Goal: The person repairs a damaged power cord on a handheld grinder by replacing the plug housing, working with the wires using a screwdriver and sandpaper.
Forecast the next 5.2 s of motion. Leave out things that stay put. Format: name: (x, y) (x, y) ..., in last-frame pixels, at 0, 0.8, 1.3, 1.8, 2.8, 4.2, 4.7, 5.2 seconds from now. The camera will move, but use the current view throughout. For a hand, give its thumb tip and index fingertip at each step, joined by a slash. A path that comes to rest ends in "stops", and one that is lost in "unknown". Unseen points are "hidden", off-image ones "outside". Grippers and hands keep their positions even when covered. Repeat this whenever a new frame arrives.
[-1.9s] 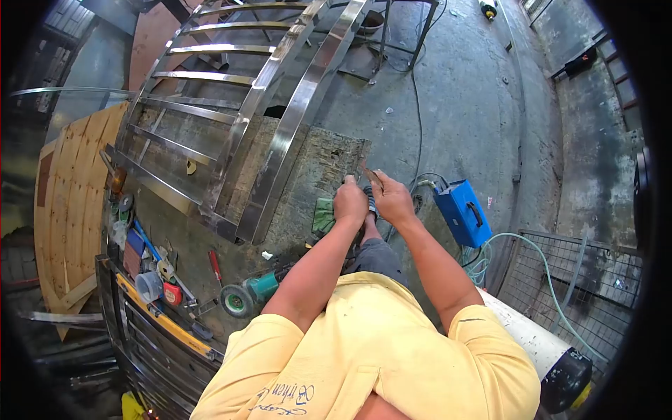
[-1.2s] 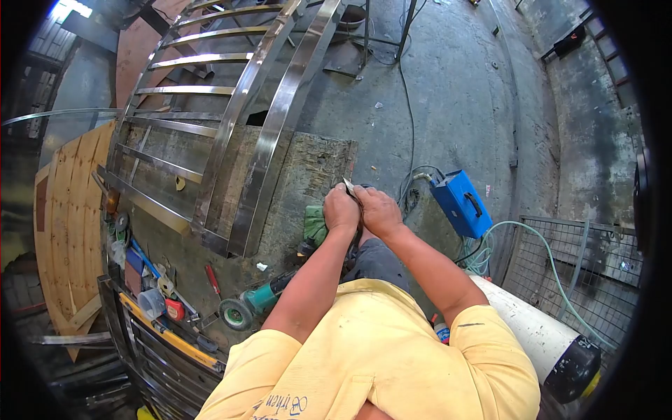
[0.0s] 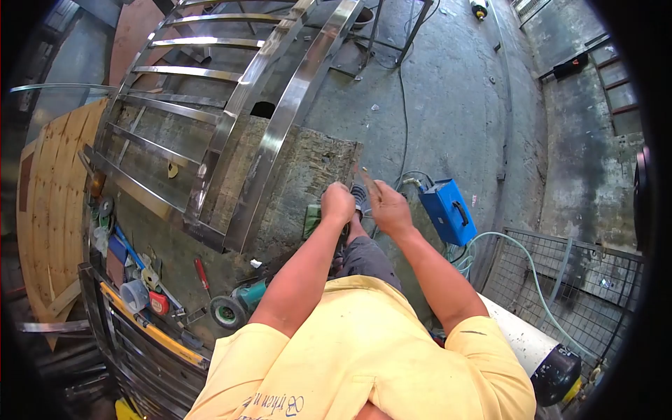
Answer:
square sandpaper sheet: (366, 181) (365, 187) (352, 180) (349, 178) (378, 180) (349, 182) (345, 178) (376, 179)
left hand: (344, 194)/(345, 191) (347, 179)/(342, 179) (347, 181)/(344, 186) (344, 198)/(345, 193) (346, 190)/(346, 181) (345, 187)/(338, 186) (341, 192)/(337, 187) (342, 183)/(336, 181)
right hand: (370, 191)/(370, 184) (372, 192)/(372, 185) (360, 194)/(359, 183) (354, 198)/(355, 182) (381, 181)/(388, 171) (358, 196)/(357, 190) (351, 195)/(352, 188) (378, 173)/(384, 168)

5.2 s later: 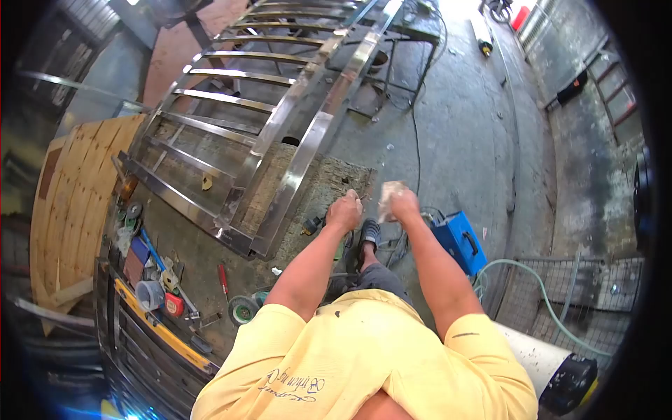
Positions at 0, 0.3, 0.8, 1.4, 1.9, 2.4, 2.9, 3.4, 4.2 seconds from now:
square sandpaper sheet: (387, 198) (379, 207) (322, 198) (330, 203) stops
black plug housing: (313, 225) (304, 236) hidden hidden hidden (282, 353) (278, 350) (280, 360) (283, 345)
grinder's black power cord: hidden (338, 210) (310, 234) (289, 274) (304, 359) (300, 363) (294, 368) (298, 373) (290, 351)
left hand: (358, 200)/(353, 200) (343, 211)/(338, 207) (309, 239)/(303, 240) (287, 275)/(284, 276) (293, 367)/(289, 360) (297, 374)/(292, 376) (287, 375)/(288, 367) (294, 376)/(286, 375) (292, 361)/(279, 352)
right hand: (389, 193)/(395, 189) (383, 201)/(388, 196) (319, 196)/(326, 189) (294, 277)/(296, 272) (310, 364)/(312, 359) (323, 374)/(300, 371) (304, 368)/(297, 364) (312, 378)/(304, 373) (293, 356)/(298, 353)

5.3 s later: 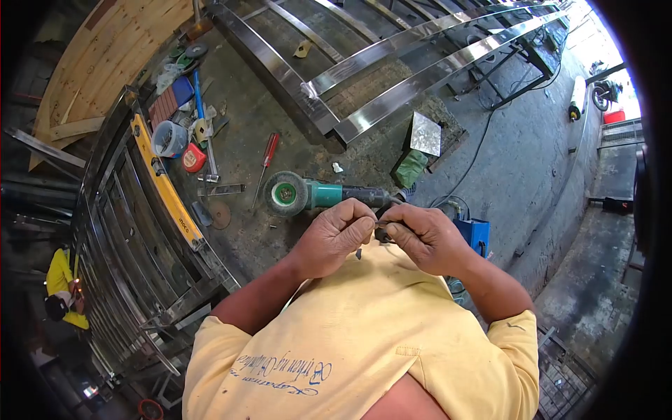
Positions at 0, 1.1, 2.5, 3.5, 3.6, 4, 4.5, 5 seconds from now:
square sandpaper sheet: (425, 134) (425, 134) (484, 147) (458, 162) (456, 155) (452, 155) (448, 154) (450, 160)
black plug housing: (383, 233) hidden (391, 160) (393, 151) stops
grinder's black power cord: (379, 223) (392, 231) (452, 159) hidden hidden hidden hidden hidden
left hand: (370, 222)/(373, 227) (389, 237)/(386, 228) (446, 160)/(448, 154) (445, 156)/(443, 156) (445, 158)/(443, 158) (439, 165)/(440, 164) (438, 168)/(439, 164) (435, 165)/(434, 164)
right hand: (389, 231)/(387, 225) (400, 236)/(389, 250) (485, 150)/(483, 148) (459, 172)/(460, 163) (458, 173)/(458, 162) (451, 170)/(454, 164) (446, 167)/(451, 159) (448, 176)/(452, 163)

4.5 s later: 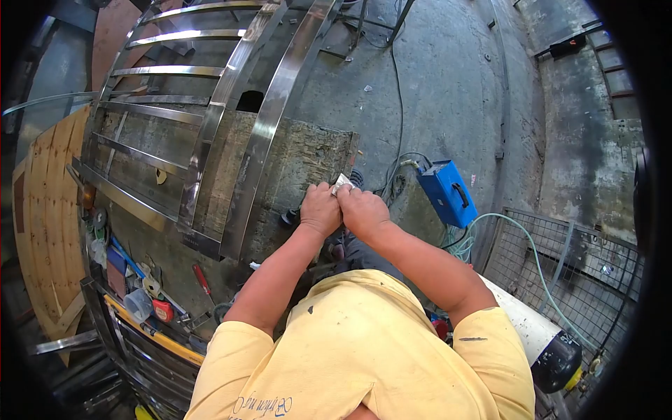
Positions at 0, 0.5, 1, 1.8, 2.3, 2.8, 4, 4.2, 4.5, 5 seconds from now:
square sandpaper sheet: (342, 184) (349, 187) (349, 187) (328, 170) (306, 169) stops
black plug housing: (290, 218) (290, 218) (290, 218) hidden hidden (319, 395) hidden hidden hidden hidden
grinder's black power cord: hidden hidden hidden (318, 219) (278, 258) (296, 387) (304, 409) outside outside (311, 411)
left hand: (342, 202)/(342, 195) (337, 203)/(336, 200) (336, 203)/(336, 201) (318, 230)/(311, 222) (279, 261)/(274, 259) (284, 391)/(278, 395) outside/(283, 416) (289, 418)/outside outside (287, 408)/(283, 404)
right hand: (346, 203)/(348, 189) (356, 209)/(352, 192) (357, 208)/(352, 191) (328, 172)/(331, 162) (283, 262)/(281, 257) (304, 393)/(312, 385) (310, 413)/(313, 410) outside/(314, 419) outside (320, 413)/(321, 413)

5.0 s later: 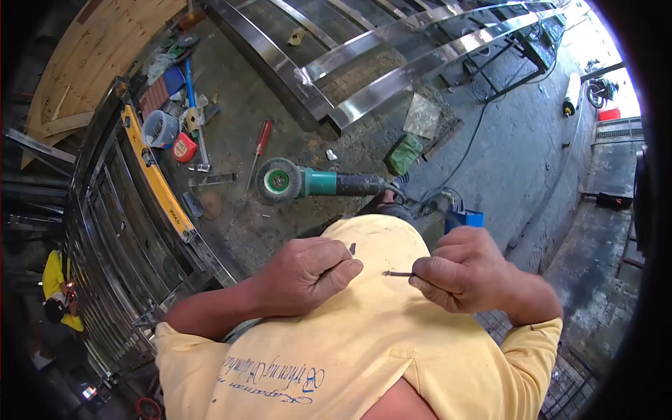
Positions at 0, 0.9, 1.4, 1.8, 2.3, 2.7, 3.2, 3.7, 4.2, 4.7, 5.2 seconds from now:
black plug housing: hidden (448, 308) (458, 323) (457, 326) (461, 321) hidden hidden hidden hidden hidden hidden
grinder's black power cord: (404, 274) (459, 254) (476, 264) (479, 268) (493, 265) (517, 251) (528, 254) (461, 205) (412, 175) (391, 202) (372, 215)
left hand: (353, 273)/(344, 269) (371, 271)/(372, 252) (367, 276)/(367, 259) (366, 274)/(364, 258) (368, 271)/(369, 256) (370, 271)/(367, 257) (374, 264)/(372, 254) (368, 262)/(370, 252) (393, 200)/(397, 171) (377, 212)/(385, 204) (357, 196)/(364, 226)
right hand: (416, 279)/(423, 275) (459, 359)/(426, 377) (459, 402)/(471, 397) outside/(489, 387) (458, 410)/(469, 407) (504, 408)/(520, 379) (514, 406)/(530, 376) (472, 257)/(467, 253) (419, 186)/(417, 178) (399, 215)/(396, 209) (384, 219)/(379, 207)

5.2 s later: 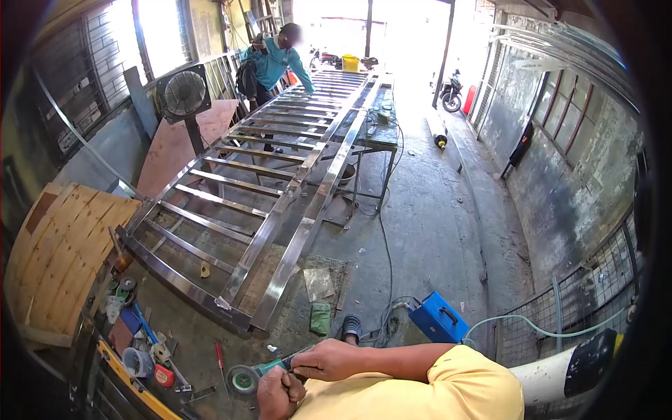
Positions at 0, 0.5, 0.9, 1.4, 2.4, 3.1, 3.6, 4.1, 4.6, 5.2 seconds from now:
black plug housing: hidden hidden (308, 367) (302, 364) (283, 358) (285, 356) (281, 360) (284, 360) (288, 359) (292, 363)
grinder's black power cord: (293, 373) (294, 371) (310, 378) (322, 343) (301, 354) (298, 357) (300, 357) stops
yellow pronged plug insert: hidden hidden hidden hidden (267, 356) (269, 356) (266, 362) (266, 364) (263, 361) (261, 378)
left hand: (278, 367)/(292, 381) (291, 374)/(286, 374) (292, 377)/(300, 387) (283, 355)/(304, 352) (265, 356)/(273, 347) (272, 357)/(273, 346) (273, 364)/(267, 350) (291, 368)/(269, 349) (292, 367)/(267, 346) (273, 376)/(271, 373)
right hand: (299, 371)/(295, 366) (302, 374)/(300, 371) (317, 376)/(311, 372) (322, 327)/(316, 322) (315, 357)/(313, 356) (307, 359)/(304, 356) (312, 368)/(303, 362) (308, 363)/(305, 362) (309, 361)/(307, 361) (310, 357)/(307, 358)

